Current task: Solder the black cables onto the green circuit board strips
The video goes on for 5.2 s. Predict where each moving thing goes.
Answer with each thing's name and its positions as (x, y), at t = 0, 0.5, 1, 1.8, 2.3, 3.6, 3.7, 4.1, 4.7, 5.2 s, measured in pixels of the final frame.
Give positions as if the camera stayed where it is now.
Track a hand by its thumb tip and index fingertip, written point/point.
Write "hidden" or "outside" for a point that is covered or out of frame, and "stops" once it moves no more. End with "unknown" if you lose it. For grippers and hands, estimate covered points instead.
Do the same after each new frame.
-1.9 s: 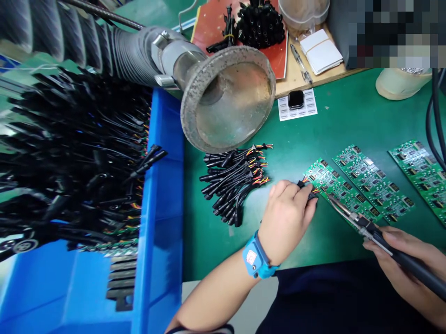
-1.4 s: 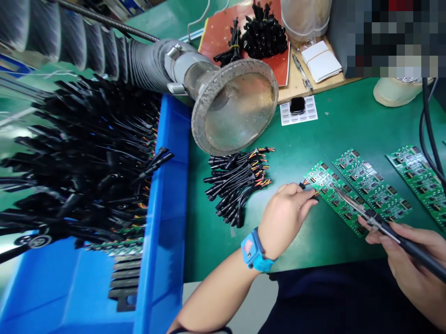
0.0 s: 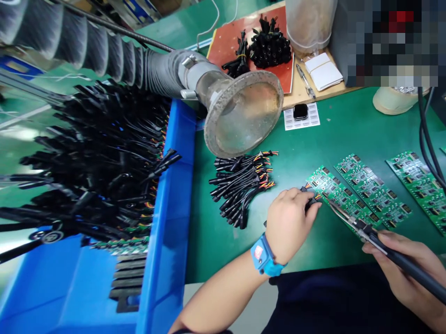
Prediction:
soldering iron: (373, 238) (368, 237) (368, 237) (372, 232) (368, 237) hidden hidden (385, 212) (375, 221) (380, 217)
black split cable: (312, 200) (312, 202) (313, 203) (317, 201) (316, 201) (278, 225) stops
black split cable: hidden hidden hidden hidden hidden (243, 192) (241, 191) (304, 234) (329, 242) (346, 237)
left hand: (318, 206)/(314, 198) (317, 205)/(317, 199) (317, 203)/(316, 200) (319, 205)/(317, 200) (317, 207)/(316, 200) (257, 194)/(253, 191) (253, 187)/(249, 188) (322, 214)/(311, 208) (349, 228)/(334, 222) (356, 227)/(332, 223)
right hand: (373, 253)/(375, 244) (367, 251)/(368, 240) (367, 252)/(367, 240) (375, 250)/(378, 237) (366, 250)/(365, 238) unknown

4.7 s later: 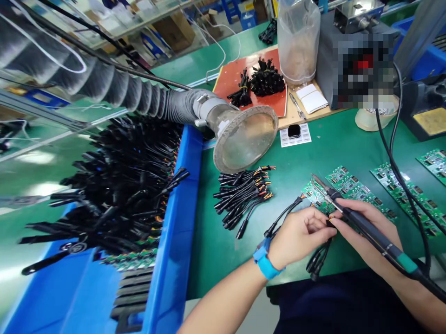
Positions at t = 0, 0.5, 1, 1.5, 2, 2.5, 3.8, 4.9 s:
soldering iron: (362, 225) (366, 220) (362, 230) (369, 216) (373, 234) (370, 245) (366, 246) (364, 246)
black split cable: (323, 248) (337, 241) (326, 225) (327, 222) (316, 227) (312, 211) stops
green circuit board strip: (321, 199) (321, 199) (321, 199) (321, 199) (331, 206) (327, 198) stops
left hand: (340, 233)/(328, 228) (344, 230)/(325, 229) (333, 230)/(337, 229) (334, 226)/(332, 229) (323, 232)/(323, 225) (314, 216)/(315, 208) (314, 216)/(315, 210) (315, 216)/(313, 214)
right hand: (336, 221)/(338, 201) (337, 220)/(343, 203) (346, 229)/(335, 218) (344, 220)/(351, 203) (360, 243)/(354, 225) (369, 254)/(357, 245) (368, 258)/(357, 248) (367, 261)/(358, 248)

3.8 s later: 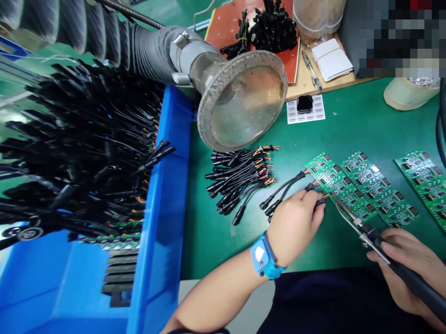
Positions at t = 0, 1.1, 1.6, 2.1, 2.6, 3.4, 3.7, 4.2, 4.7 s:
soldering iron: (380, 247) (378, 246) (383, 246) (375, 251) (379, 253) (371, 250) (380, 252) (375, 248) (370, 243)
left hand: (321, 207)/(322, 201) (322, 207)/(320, 204) (322, 208)/(320, 205) (322, 208)/(321, 205) (322, 207)/(321, 204) (322, 207)/(321, 202) (322, 207)/(321, 198) (325, 206)/(325, 196) (327, 205)/(328, 194)
right hand: (378, 257)/(374, 250) (376, 259)/(373, 249) (382, 261)/(378, 254) (371, 258)/(364, 255) (373, 260)/(369, 254) (365, 260)/(360, 248) (374, 260)/(369, 256) (371, 259)/(364, 248) (366, 255)/(358, 243)

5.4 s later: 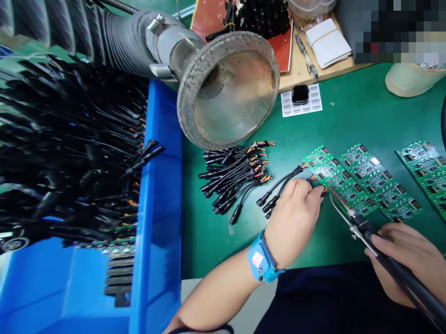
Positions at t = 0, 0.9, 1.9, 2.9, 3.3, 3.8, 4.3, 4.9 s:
soldering iron: (376, 242) (376, 241) (372, 235) (369, 239) (370, 234) stops
right hand: (371, 249)/(363, 241) (371, 250)/(365, 242) (367, 244)/(358, 238) (363, 242)/(353, 235) (367, 242)/(356, 229) (367, 244)/(358, 231) stops

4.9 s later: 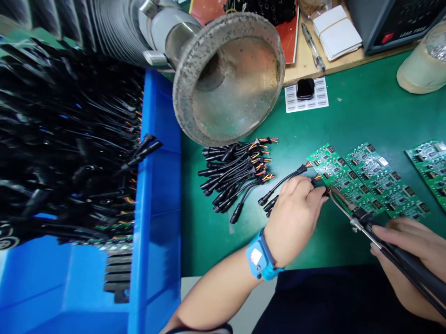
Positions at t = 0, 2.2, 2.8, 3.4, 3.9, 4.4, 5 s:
soldering iron: (378, 235) outside outside outside outside outside outside
black split cable: (325, 194) (319, 188) (317, 190) (293, 194) stops
round cup of solder scraps: (424, 62) (424, 62) (424, 62) (428, 61) (368, 85) (360, 76) (365, 72)
left hand: (328, 200)/(327, 190) (323, 196)/(327, 189) (322, 198)/(328, 190) (406, 102)/(422, 64) (368, 105)/(358, 103) (356, 96)/(346, 94) (257, 152)/(255, 147)
right hand: (374, 245)/(367, 233) outside outside unknown

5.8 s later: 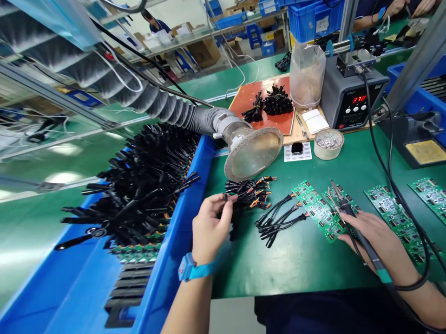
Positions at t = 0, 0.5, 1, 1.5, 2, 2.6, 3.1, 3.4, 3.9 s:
soldering iron: (358, 232) (361, 217) (361, 227) (355, 225) (361, 231) (363, 230) (372, 266) (364, 275) (357, 270)
black split cable: (232, 202) (213, 195) (322, 246) (323, 250) (321, 245) (314, 234) stops
green circuit board strip: (346, 208) (344, 194) (352, 203) stops
left hand: (232, 202)/(227, 197) (211, 181)/(199, 180) (335, 231)/(319, 226) (334, 241)/(321, 232) (331, 230)/(324, 225) (332, 234)/(323, 229) (315, 237)/(316, 234) (312, 235)/(312, 229) (312, 235)/(313, 229)
right hand: (347, 236)/(341, 219) (355, 219)/(347, 200) (342, 222)/(337, 206) (329, 223)/(334, 199) (333, 224)/(343, 207) (335, 229)/(345, 209) (371, 276)/(368, 256) (369, 291)/(362, 272) (359, 285)/(350, 266)

